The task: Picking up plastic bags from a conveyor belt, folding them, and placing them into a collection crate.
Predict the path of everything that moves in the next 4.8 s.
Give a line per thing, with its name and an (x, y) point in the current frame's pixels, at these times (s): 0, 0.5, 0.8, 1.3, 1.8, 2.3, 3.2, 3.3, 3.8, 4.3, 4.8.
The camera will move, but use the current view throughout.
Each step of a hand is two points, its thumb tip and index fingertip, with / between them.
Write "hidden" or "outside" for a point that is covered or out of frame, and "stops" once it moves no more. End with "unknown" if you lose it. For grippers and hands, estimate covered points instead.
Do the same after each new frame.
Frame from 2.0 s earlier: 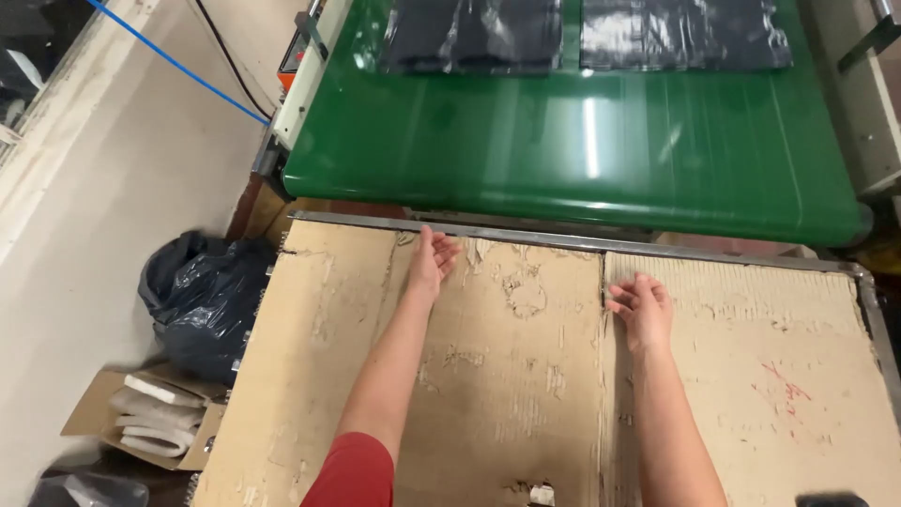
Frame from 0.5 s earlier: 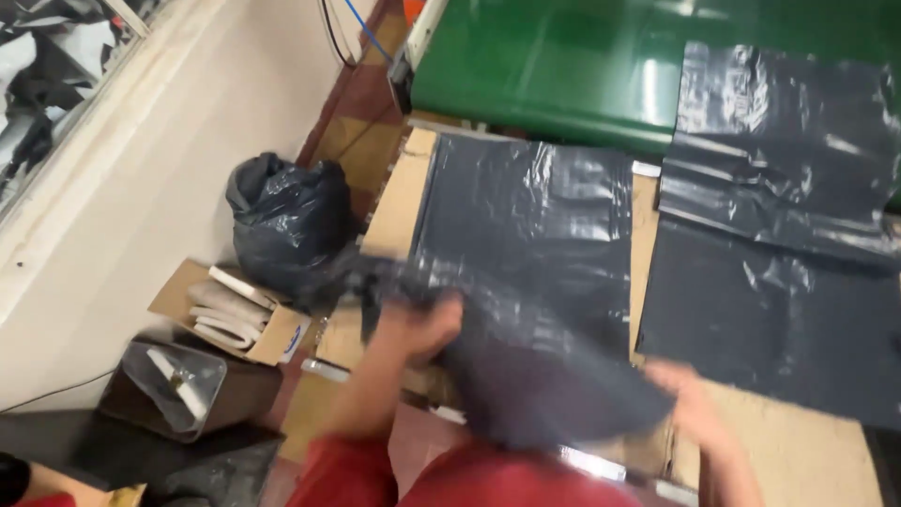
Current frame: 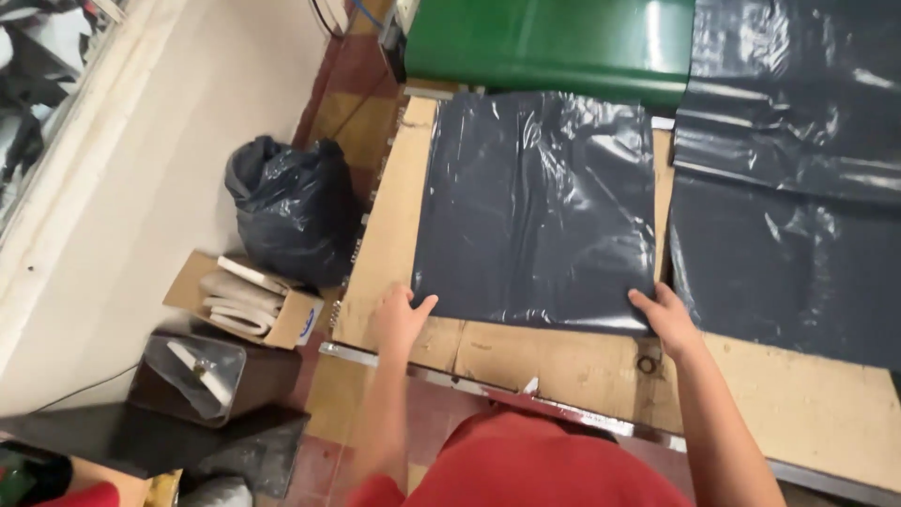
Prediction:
black plastic bag: (539, 211) (538, 210) (540, 238) (537, 238) (542, 282) (538, 297) (532, 310) (519, 321) (545, 310) (486, 302) (486, 302)
black plastic bag: (791, 183) (791, 183) (791, 183) (791, 183) (791, 183) (791, 183) (791, 183) (791, 183) (791, 183) (782, 201) (796, 180)
left hand: (437, 298)/(410, 300) (432, 297)/(419, 302) (422, 324)/(417, 326) (573, 259)/(565, 221) (429, 202)/(484, 210) (451, 246)/(435, 229) (476, 386)/(467, 380) (496, 397)/(487, 391) (479, 296)/(472, 291) (670, 315)/(655, 278) (760, 352)/(729, 299)
right hand: (622, 288)/(636, 283) (614, 312)/(627, 307) (619, 345)/(640, 329) (608, 167)/(636, 126) (624, 244)/(633, 241) (605, 338)/(605, 311) (488, 409)/(485, 358) (504, 413)/(491, 387) (616, 358)/(601, 355) (898, 315)/outside (895, 306)/outside

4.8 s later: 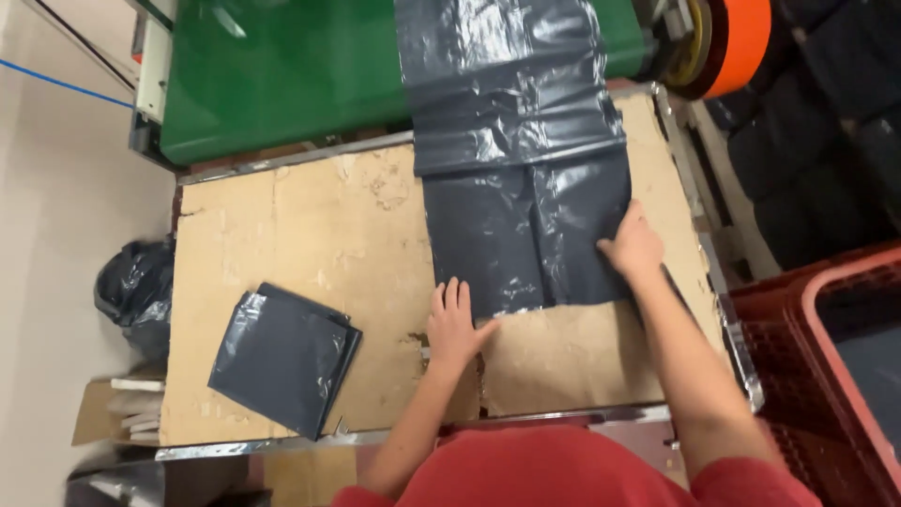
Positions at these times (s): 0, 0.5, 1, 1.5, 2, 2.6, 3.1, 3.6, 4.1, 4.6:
black plastic bag: (518, 155) (521, 137) (495, 352) (517, 249) (518, 253) (517, 266) (520, 295) (525, 292) (567, 322) (586, 329)
left hand: (499, 327)/(465, 288) (462, 318)/(454, 299) outside (332, 166)/(366, 171) (409, 216)/(400, 218) (478, 224)/(485, 217) (411, 256)/(403, 245) (444, 381)/(437, 373) (490, 273)/(500, 311) (519, 293)/(500, 279)
right hand: (601, 245)/(634, 210) (580, 223)/(583, 192) outside/(663, 477) (601, 184)/(610, 169) (572, 147)/(593, 135) (561, 186)/(561, 173) (608, 347)/(593, 337) (477, 397)/(469, 338) (565, 393)/(552, 396) (585, 372)/(573, 374)

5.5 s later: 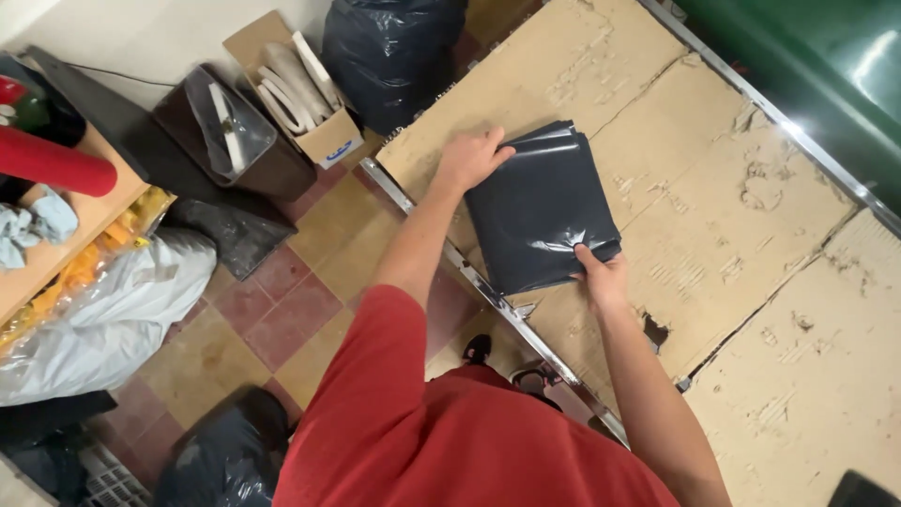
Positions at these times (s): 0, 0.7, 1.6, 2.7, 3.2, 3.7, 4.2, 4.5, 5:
black plastic bag: (542, 214) (550, 237) outside hidden hidden hidden hidden hidden hidden
black plastic bag: (543, 207) (553, 231) outside hidden hidden hidden hidden hidden hidden
left hand: (512, 150)/(493, 145) (563, 192)/(557, 158) outside outside (676, 480)/(673, 475) (552, 268)/(551, 268) (563, 198)/(553, 205) stops
right hand: (575, 244)/(585, 239) (597, 252)/(655, 220) outside unknown

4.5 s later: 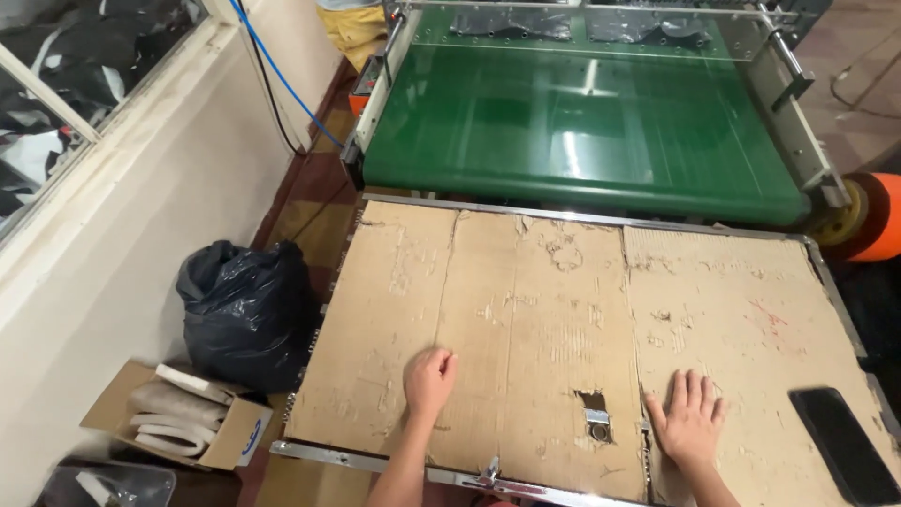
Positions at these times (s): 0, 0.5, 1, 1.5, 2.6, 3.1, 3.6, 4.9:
black plastic bag: (511, 23) (511, 23) (511, 23) (511, 23) (511, 23) (511, 23) (494, 186) (479, 281)
left hand: (452, 355)/(448, 369) (452, 355)/(447, 369) (452, 355)/(448, 368) (451, 355)/(448, 368) (492, 231)/(493, 239) (482, 194)/(494, 204) (469, 266)/(469, 263) (437, 418)/(436, 402)
right hand: (647, 393)/(679, 370) (647, 392)/(680, 368) (646, 396)/(680, 370) (646, 397)/(679, 371) (678, 265)/(662, 267) (682, 203)/(650, 218) (635, 320)/(602, 327) (563, 407)/(557, 392)

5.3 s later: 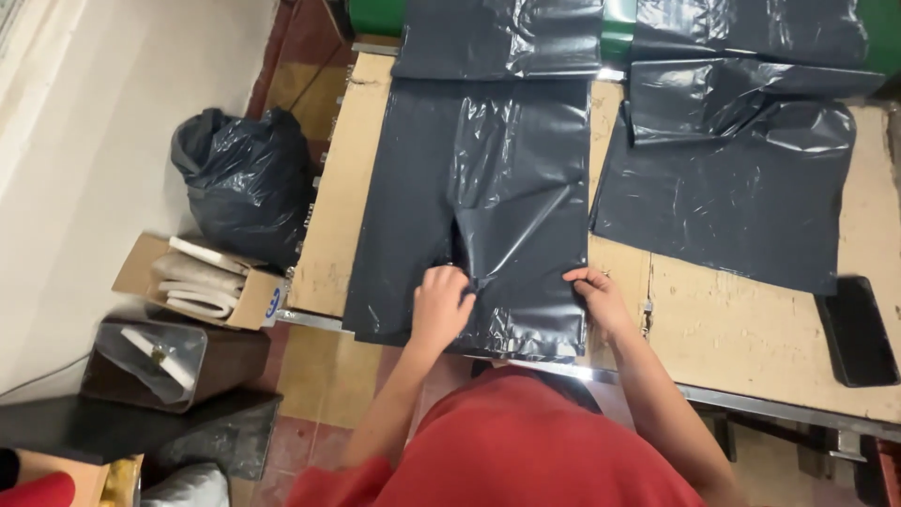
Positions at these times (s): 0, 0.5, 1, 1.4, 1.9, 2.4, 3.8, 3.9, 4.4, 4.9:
black plastic bag: (479, 162) (477, 179) (487, 284) (508, 317) (507, 194) (515, 179) (513, 253) (510, 256) (494, 272) (518, 262)
left hand: (476, 302)/(465, 290) (473, 351)/(467, 339) (316, 410)/(335, 379) (297, 341)/(322, 325) (404, 130)/(412, 147) (445, 156)/(428, 134) (495, 264)/(471, 222) (461, 279)/(429, 235) (474, 345)/(465, 341) (453, 242)/(445, 238)
right hand: (577, 284)/(566, 275) (554, 287)/(565, 293) (626, 345)/(604, 328) (746, 343)/(706, 327) (597, 143)/(605, 143) (570, 115)/(579, 64) (520, 246)/(540, 202) (547, 240)/(574, 199) (485, 362)/(470, 329) (573, 291)/(568, 293)

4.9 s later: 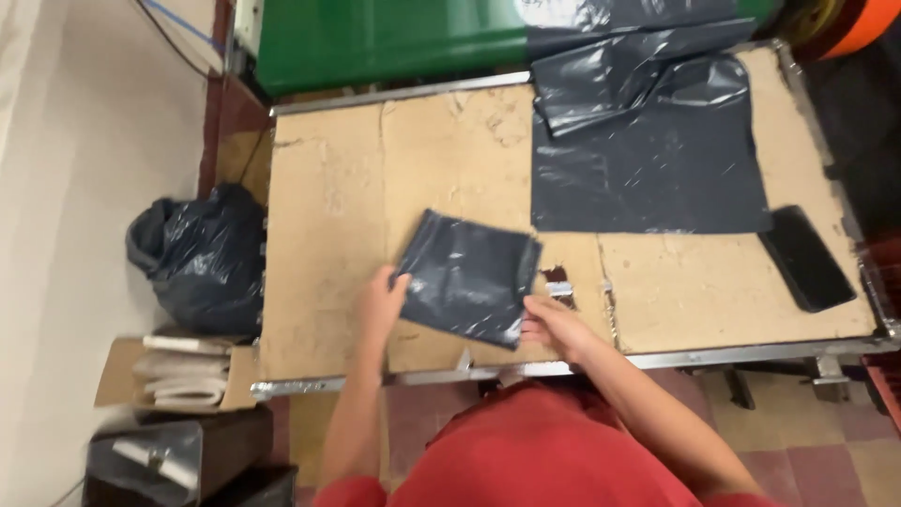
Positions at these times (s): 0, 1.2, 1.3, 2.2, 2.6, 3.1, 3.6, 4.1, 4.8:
black plastic bag: (467, 279) (382, 276) stops
black plastic bag: (648, 113) (648, 82) (658, 85) (625, 199) (588, 209) (595, 198) (607, 207) (598, 243) (604, 243)
left hand: (403, 275)/(395, 273) (582, 222)/(573, 196) (555, 220)/(558, 206) (505, 82)/(537, 95) (510, 161)/(500, 174) (516, 149)/(501, 155) (564, 137)/(584, 147) (507, 180)/(510, 179) (542, 307)/(535, 302)
right hand: (526, 292)/(523, 295) (776, 106)/(789, 73) (797, 123)/(799, 101) (828, 130)/(842, 109) (669, 110)/(675, 108) (672, 98)/(706, 77) (678, 94)/(689, 89) (707, 281)/(698, 269) (573, 324)/(576, 261)

